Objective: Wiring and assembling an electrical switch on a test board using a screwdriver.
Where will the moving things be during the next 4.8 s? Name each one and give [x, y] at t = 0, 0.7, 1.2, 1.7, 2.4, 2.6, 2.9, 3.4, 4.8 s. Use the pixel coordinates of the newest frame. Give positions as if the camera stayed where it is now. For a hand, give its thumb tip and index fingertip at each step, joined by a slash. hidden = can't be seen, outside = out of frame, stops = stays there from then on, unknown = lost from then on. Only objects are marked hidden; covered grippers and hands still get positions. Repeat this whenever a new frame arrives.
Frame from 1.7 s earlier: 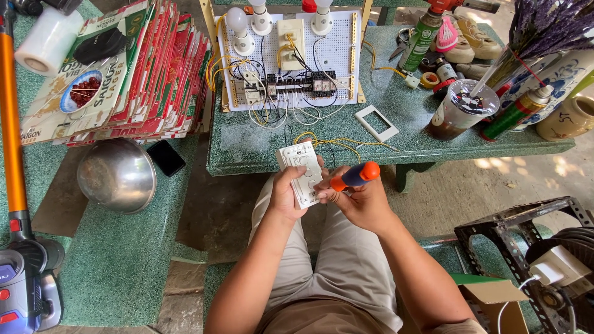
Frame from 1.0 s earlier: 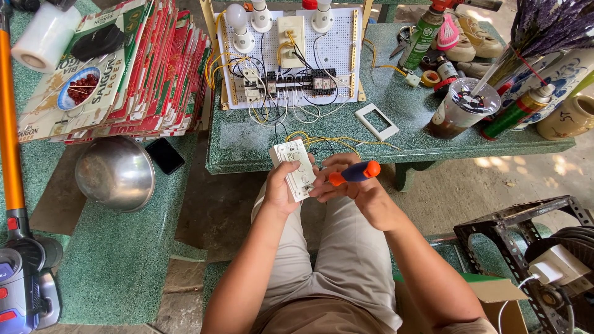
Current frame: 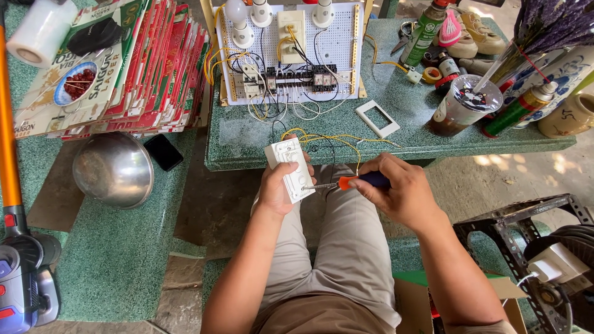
white switch box with yellow and black wires: [291, 170] [298, 194] [304, 215] [293, 216] [263, 192] [271, 183] [264, 178] [273, 183] [287, 195]
orange and blue screwdriver: [348, 183] [413, 128] [405, 119] stops
white rectangular switch cover frame: [377, 119] [377, 119] [377, 119] [378, 116] [326, 134] [305, 150] [289, 171] [271, 183] [284, 198]
left hand: [297, 164]/[299, 145] [296, 177]/[309, 159] [302, 205]/[322, 187] [287, 207]/[313, 185] [230, 179]/[258, 162] [240, 171]/[262, 151] [244, 178]/[253, 151] [261, 181]/[254, 158] [258, 182]/[270, 159]
right hand: [355, 179]/[362, 173] [416, 132]/[425, 123] [399, 127]/[406, 118] [378, 134]/[383, 122] [330, 167]/[325, 155] [311, 181]/[305, 165] [297, 204]/[293, 188] [285, 211]/[282, 194] [305, 204]/[305, 208]

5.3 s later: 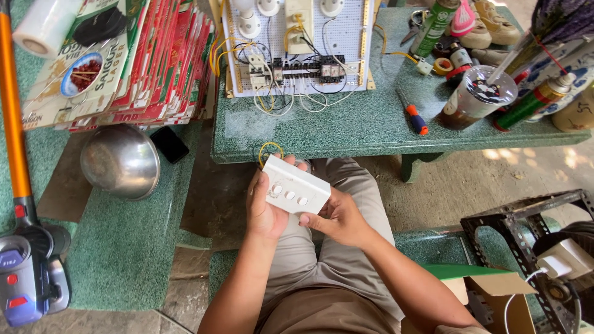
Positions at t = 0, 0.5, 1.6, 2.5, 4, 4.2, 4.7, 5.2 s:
white switch box with yellow and black wires: [295, 186] [317, 225] [300, 180] [304, 197] [341, 222] [336, 211] [329, 200] [316, 183]
white rectangular switch cover frame: [294, 189] [316, 236] [300, 186] [304, 202] [341, 227] [336, 212] [327, 202] [315, 184]
left hand: [263, 175]/[278, 153] [329, 244]/[328, 219] [270, 181]/[262, 172] [295, 198]/[288, 176] [331, 217]/[335, 195] [319, 191]/[326, 188] [297, 177]/[314, 180] [303, 174]/[303, 164]
right hand: [296, 215]/[299, 197] [339, 206]/[322, 205] [340, 170]/[337, 179] [354, 185]/[356, 184] [335, 230]/[349, 205] [350, 216]/[368, 204] [369, 241]/[344, 238] [354, 178]/[334, 180]

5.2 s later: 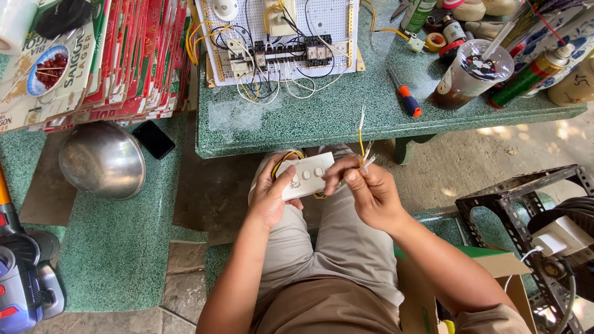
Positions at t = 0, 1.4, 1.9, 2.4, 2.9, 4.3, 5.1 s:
white switch box with yellow and black wires: [305, 176] [299, 182] [291, 185] [293, 183] [293, 185] [285, 167] [299, 190]
white rectangular switch cover frame: [305, 176] [301, 185] [299, 186] [297, 187] [295, 189] [285, 167] [301, 193]
left hand: [292, 166]/[292, 156] [299, 180]/[290, 158] [299, 188]/[304, 177] [298, 192]/[313, 188] [297, 189]/[307, 187] [257, 166]/[266, 162] [302, 183]/[297, 179]
right hand: [344, 171]/[324, 173] [298, 171]/[299, 145] [305, 185]/[291, 173] [301, 181]/[300, 181] [307, 172]/[308, 172] [319, 176]/[318, 175] [293, 173]/[297, 173]

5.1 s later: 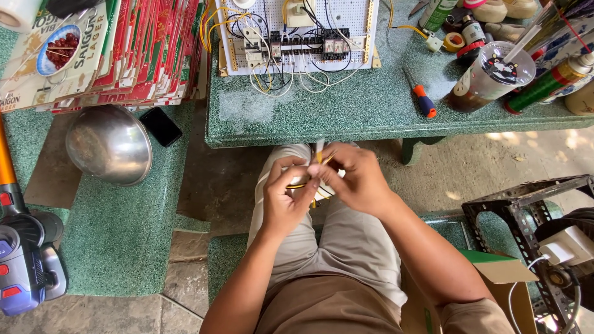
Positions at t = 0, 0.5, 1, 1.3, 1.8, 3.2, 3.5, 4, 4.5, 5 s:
white switch box with yellow and black wires: [314, 186] [320, 187] [320, 184] [316, 187] [315, 174] [324, 175] [330, 187] [342, 186] [394, 188] [530, 269]
white rectangular switch cover frame: [316, 188] [320, 188] [320, 187] [316, 191] [317, 181] [323, 176] [329, 188] [342, 193] [394, 197] [534, 279]
left hand: [316, 178]/[312, 174] [312, 191]/[307, 183] [322, 196]/[309, 166] [310, 189]/[308, 159] [300, 178]/[299, 159] [297, 187]/[291, 170] [316, 205]/[311, 185] [338, 212]/[326, 176] [380, 216]/[370, 174] [378, 233]/[381, 188]
right hand: [309, 168]/[313, 168] [351, 140]/[349, 144] [354, 135]/[348, 142] [344, 140]/[340, 145] [342, 187]/[338, 188] [348, 175]/[343, 173] [359, 180]/[353, 169] [365, 181]/[363, 171] [416, 207]/[407, 187] [546, 279]/[517, 248]

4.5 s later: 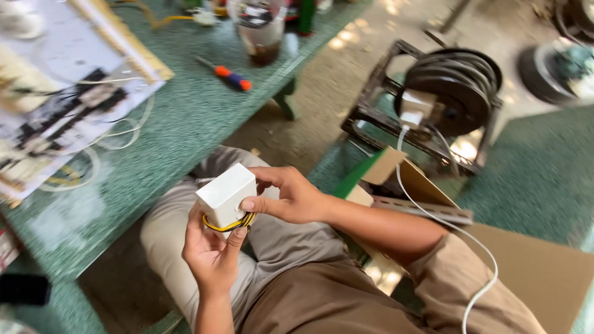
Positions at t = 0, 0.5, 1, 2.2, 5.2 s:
white switch box with yellow and black wires: [227, 198] [364, 179] [415, 227] hidden hidden
white rectangular switch cover frame: [233, 205] [371, 184] [415, 228] hidden hidden
left hand: [240, 228]/[206, 197] [259, 234]/[238, 190] [192, 258]/[185, 246] [171, 282]/[170, 278] [170, 299]/[168, 300]
right hand: [245, 206]/[234, 189] [374, 180]/[349, 166] [400, 229]/[400, 208] [344, 209]/[327, 190] [216, 75]/[224, 69]

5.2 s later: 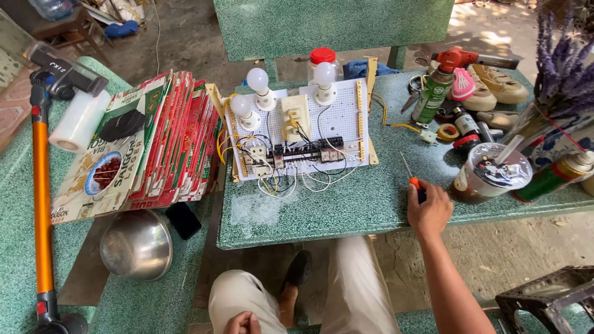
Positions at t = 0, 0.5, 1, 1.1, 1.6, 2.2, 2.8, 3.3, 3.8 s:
orange and blue screwdriver: [415, 183] [413, 181] [374, 151] [341, 154] [243, 156] [242, 154] hidden hidden hidden
left hand: [252, 315]/[250, 313] [256, 287]/[255, 289] [223, 226]/[223, 224] [221, 195]/[216, 191] [241, 132]/[241, 129] [246, 134]/[250, 131] [251, 138]/[255, 139] [250, 132]/[251, 135] [235, 132]/[235, 130]
right hand: [411, 184]/[420, 182] [413, 183]/[418, 179] [382, 162]/[392, 153] [347, 168]/[355, 159] [251, 169]/[247, 172] [242, 171]/[244, 171] [247, 175]/[238, 167] [241, 171]/[239, 169] [251, 175]/[246, 170]

